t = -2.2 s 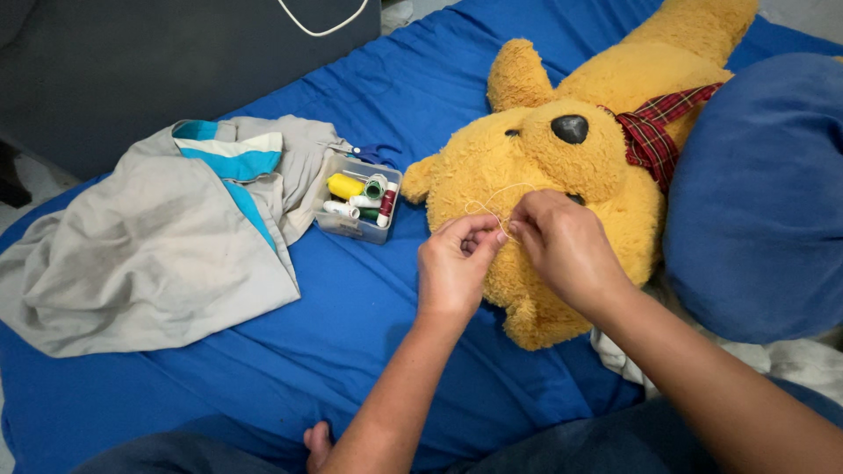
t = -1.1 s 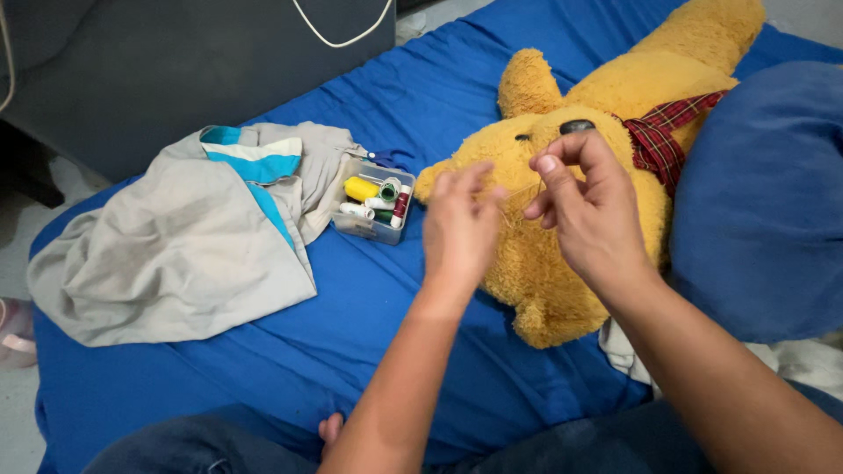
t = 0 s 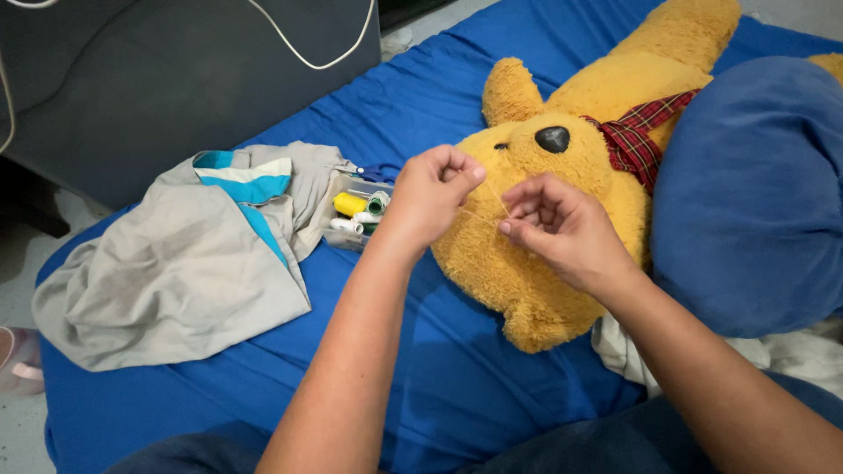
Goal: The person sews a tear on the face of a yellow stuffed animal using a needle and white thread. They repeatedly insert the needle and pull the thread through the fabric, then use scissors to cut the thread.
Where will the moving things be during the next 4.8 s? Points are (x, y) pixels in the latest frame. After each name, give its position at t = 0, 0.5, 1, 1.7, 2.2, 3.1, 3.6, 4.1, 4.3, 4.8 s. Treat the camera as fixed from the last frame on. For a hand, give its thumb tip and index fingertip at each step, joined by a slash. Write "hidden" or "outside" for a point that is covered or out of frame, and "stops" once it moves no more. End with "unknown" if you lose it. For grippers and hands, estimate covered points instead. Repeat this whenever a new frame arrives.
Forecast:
sewing needle with white thread: (502, 211) (573, 133) (650, 78) (575, 173) (513, 212) (739, 45) (470, 165) (515, 233) stops
left hand: (482, 170)/(475, 177) (482, 194)/(478, 200) (499, 225)/(499, 212) (513, 167)/(516, 168) (524, 159)/(528, 165) (511, 209)/(517, 181) (504, 238)/(477, 218) (493, 232)/(481, 231) stops
right hand: (508, 222)/(505, 207) (577, 135)/(565, 143) (680, 57)/(640, 70) (588, 168)/(565, 171) (523, 213)/(505, 212) (766, 15)/(746, 20) (483, 158)/(462, 171) (526, 240)/(517, 243) (520, 244)/(526, 239) (519, 240)/(522, 236)

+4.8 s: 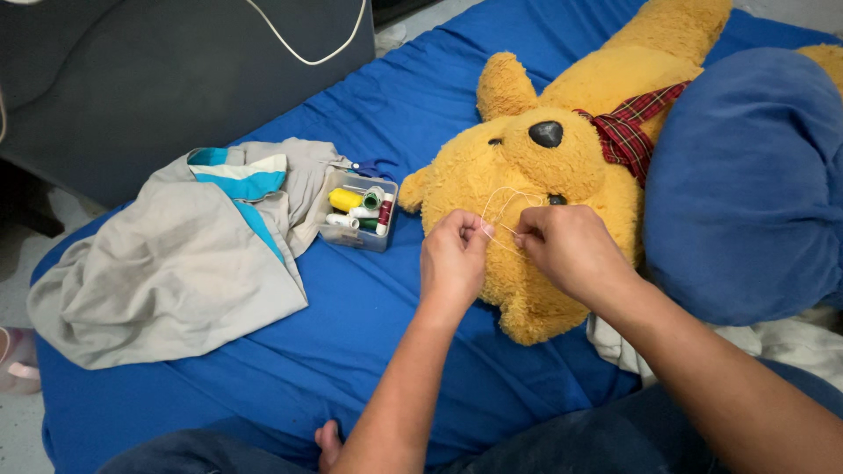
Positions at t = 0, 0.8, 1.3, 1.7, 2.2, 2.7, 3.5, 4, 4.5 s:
sewing needle with white thread: (510, 232) (499, 227) (481, 221) (494, 196) (574, 138) (596, 163) (508, 205) (503, 204) (510, 209)
left hand: (490, 227)/(480, 232) (491, 228)/(486, 231) (486, 232)/(489, 228) (478, 223)/(492, 226) (502, 201)/(486, 206) (489, 164)/(492, 173) (483, 174)/(490, 159) (479, 176)/(486, 146) (502, 177)/(515, 136)
right hand: (519, 238)/(522, 233) (509, 232)/(513, 227) (490, 214)/(493, 202) (494, 192)/(495, 188) (568, 148)/(563, 152) (595, 168)/(588, 163) (516, 214)/(512, 200) (513, 217)/(499, 195) (519, 216)/(510, 202)

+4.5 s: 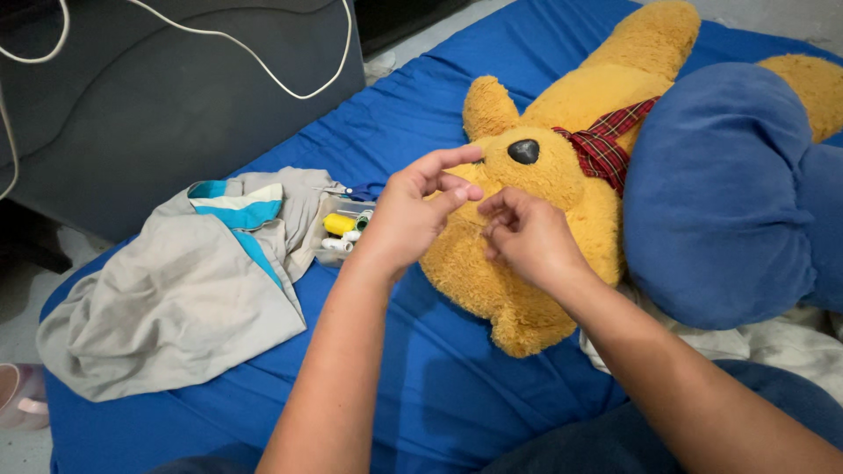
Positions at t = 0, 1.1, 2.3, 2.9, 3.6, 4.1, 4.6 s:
sewing needle with white thread: (485, 221) (496, 219) (577, 53) (598, 94) (557, 192) (562, 180) (557, 184)
left hand: (469, 192)/(480, 153) (464, 178)/(476, 168) (475, 219)/(482, 214) (482, 179)/(489, 183) (575, 217)/(581, 222) (473, 252)/(473, 225) (493, 259)/(469, 216)
right hand: (493, 228)/(484, 214) (500, 228)/(492, 223) (578, 61)/(548, 79) (598, 101)/(571, 115) (561, 189)/(550, 193) stops

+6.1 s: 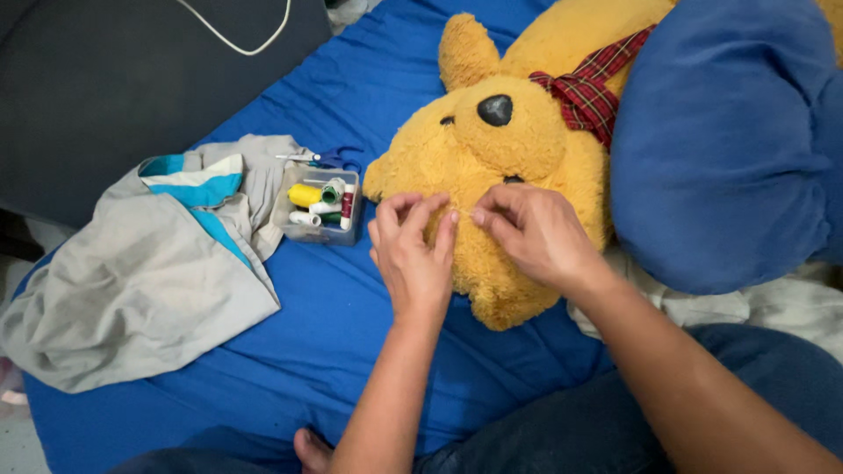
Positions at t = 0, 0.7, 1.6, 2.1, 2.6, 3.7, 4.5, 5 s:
sewing needle with white thread: (466, 213) (459, 199) (467, 177) outside (416, 25) (477, 215) (465, 216) (454, 209)
left hand: (455, 218)/(445, 199) (452, 210)/(443, 202) (456, 213)/(440, 197) (453, 228)/(429, 195) (454, 237)/(436, 228) (456, 220)/(440, 213) (447, 217)/(439, 220) (445, 214)/(441, 217)
right hand: (479, 217)/(484, 216) (468, 190)/(466, 199) (470, 191)/(469, 182) (650, 6)/(627, 1) (438, 26)/(427, 25) (488, 227)/(496, 218) (481, 223)/(482, 214) (467, 218)/(470, 208)

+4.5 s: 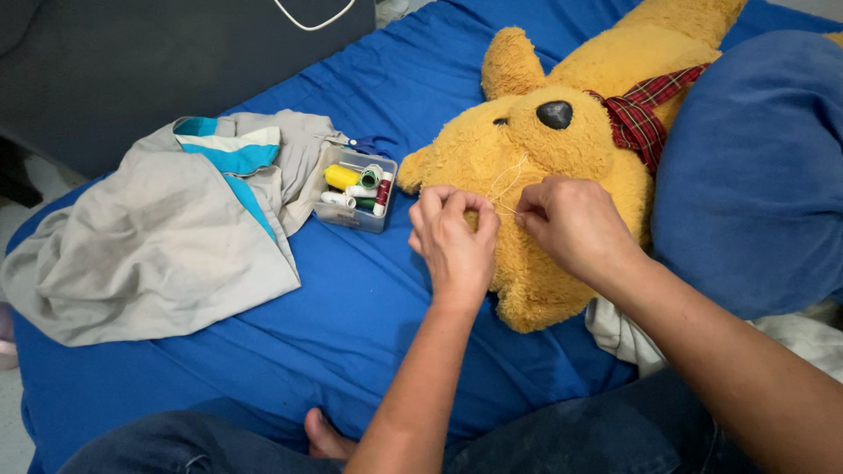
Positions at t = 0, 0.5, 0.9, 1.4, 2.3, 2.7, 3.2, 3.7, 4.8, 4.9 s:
sewing needle with white thread: (508, 211) (500, 202) (497, 205) (498, 142) (603, 126) (607, 121) (618, 118) (656, 32) (577, 146) (573, 154)
left hand: (491, 210)/(484, 211) (491, 206)/(485, 209) (490, 210)/(484, 209) (476, 211)/(478, 202) (510, 177)/(496, 173) (480, 160)/(477, 171) (467, 161)/(471, 172) (491, 177)/(492, 181) (489, 160)/(491, 163) (493, 162)/(495, 166)
right hand: (525, 219)/(526, 211) (512, 212)/(516, 204) (501, 205)/(499, 183) (500, 149)/(503, 146) (606, 131)/(600, 133) (602, 133)/(598, 134) (613, 131)/(605, 130) (647, 53)/(645, 52) (576, 152)/(571, 154) (572, 160)/(567, 161)

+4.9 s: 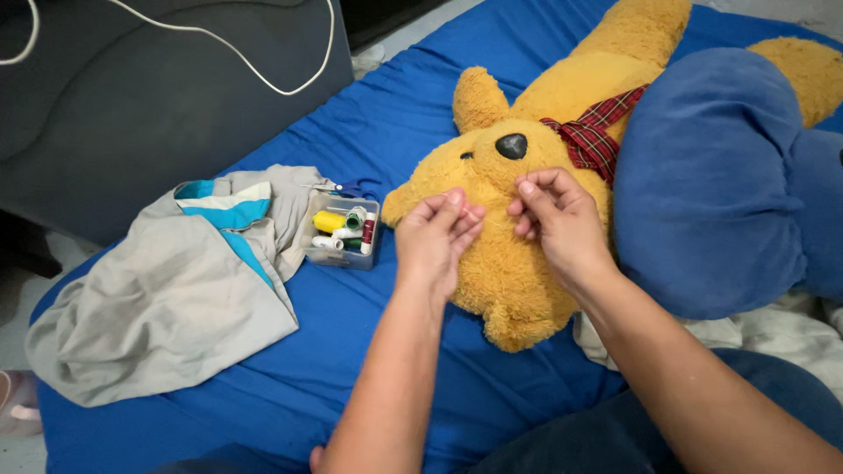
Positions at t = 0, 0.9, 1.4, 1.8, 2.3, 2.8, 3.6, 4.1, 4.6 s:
sewing needle with white thread: (526, 178) (550, 176) (548, 182) (548, 180) (549, 175) (546, 176) (590, 155) (751, 144) (637, 17)
left hand: (456, 192)/(459, 195) (496, 256)/(466, 214) (507, 266)/(439, 223) (507, 234)/(462, 185) (459, 217)/(451, 189) (454, 215)/(446, 213) (480, 224)/(471, 205) (463, 212)/(457, 211) (480, 245)/(462, 236)
right hand: (526, 184)/(522, 185) (553, 183)/(543, 182) (553, 187)/(542, 185) (551, 185)/(540, 184) (552, 180)/(537, 180) (550, 181)/(534, 182) (608, 158)/(599, 157) (779, 146)/(768, 150) (648, 14)/(636, 23)

